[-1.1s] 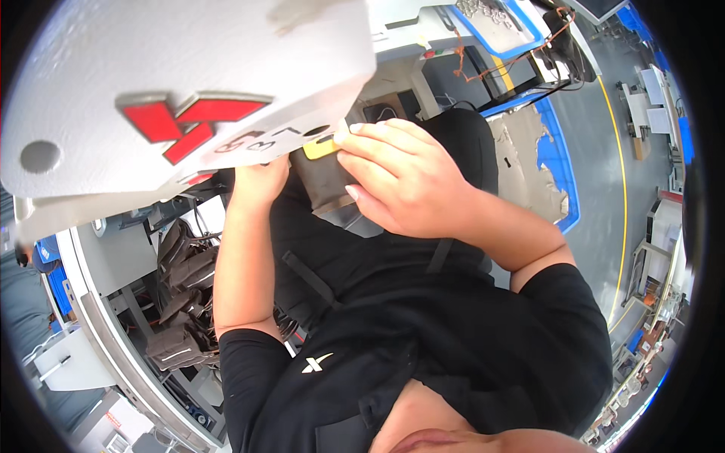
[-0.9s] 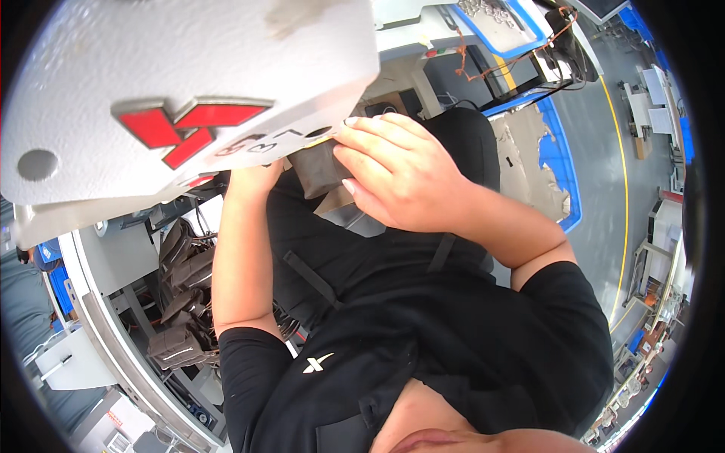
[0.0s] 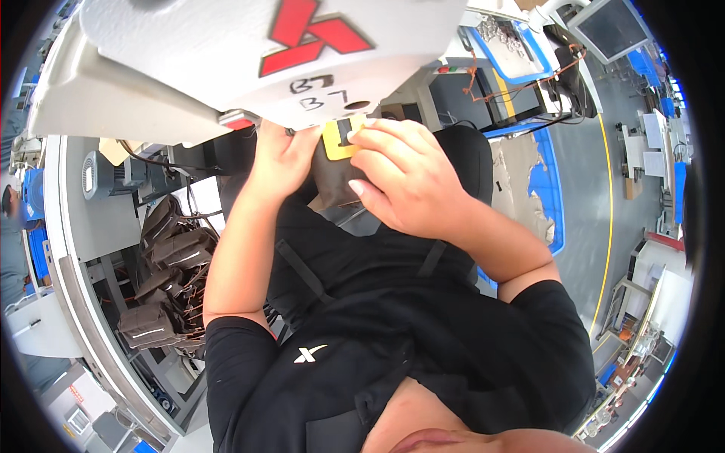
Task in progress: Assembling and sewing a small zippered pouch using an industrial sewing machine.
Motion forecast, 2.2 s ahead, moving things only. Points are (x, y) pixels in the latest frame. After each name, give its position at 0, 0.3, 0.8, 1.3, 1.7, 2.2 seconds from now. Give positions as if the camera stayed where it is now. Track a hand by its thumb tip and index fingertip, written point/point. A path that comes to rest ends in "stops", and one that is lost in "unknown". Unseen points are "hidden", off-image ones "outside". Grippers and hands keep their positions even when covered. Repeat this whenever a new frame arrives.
dark brown fabric pouch: (334, 179) (330, 177) (330, 184) (329, 183) (339, 168) (347, 158)
left hand: (314, 117)/(323, 105) (315, 125)/(325, 111) (313, 134)/(327, 122) (311, 137)/(320, 123) (298, 129)/(308, 122) (314, 123)/(319, 118)
right hand: (359, 185)/(360, 161) (353, 193)/(360, 173) (352, 198)/(358, 181) (352, 199)/(357, 181) (372, 176)/(383, 168) (372, 169)/(384, 161)

